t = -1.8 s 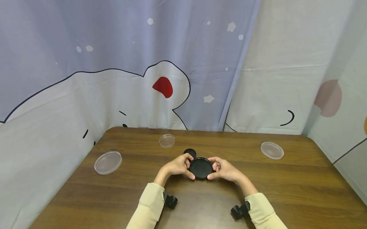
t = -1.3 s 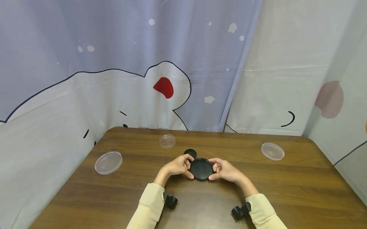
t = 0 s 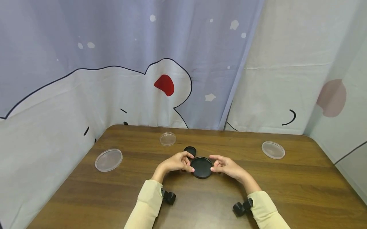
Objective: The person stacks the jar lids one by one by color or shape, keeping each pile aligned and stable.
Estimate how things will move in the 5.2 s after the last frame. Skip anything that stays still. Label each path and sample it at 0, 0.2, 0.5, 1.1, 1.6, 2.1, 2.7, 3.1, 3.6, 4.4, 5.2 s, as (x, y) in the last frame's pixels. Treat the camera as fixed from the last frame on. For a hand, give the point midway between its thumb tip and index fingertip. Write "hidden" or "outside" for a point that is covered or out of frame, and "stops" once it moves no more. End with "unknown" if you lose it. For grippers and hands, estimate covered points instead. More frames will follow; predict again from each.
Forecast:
small black lid: (190, 151) (190, 151) (190, 151) (190, 151) (190, 151) (189, 152) (190, 152) (191, 150) (193, 147) (196, 140) (202, 150)
left hand: (192, 163) (190, 162) (182, 155) (179, 146) (183, 149) (183, 152) (183, 152) (185, 150) (187, 148) (189, 140) (195, 150)
right hand: (208, 162) (208, 161) (210, 157) (201, 140) (195, 149) (194, 150) (193, 151) (195, 149) (197, 147) (200, 138) (205, 148)

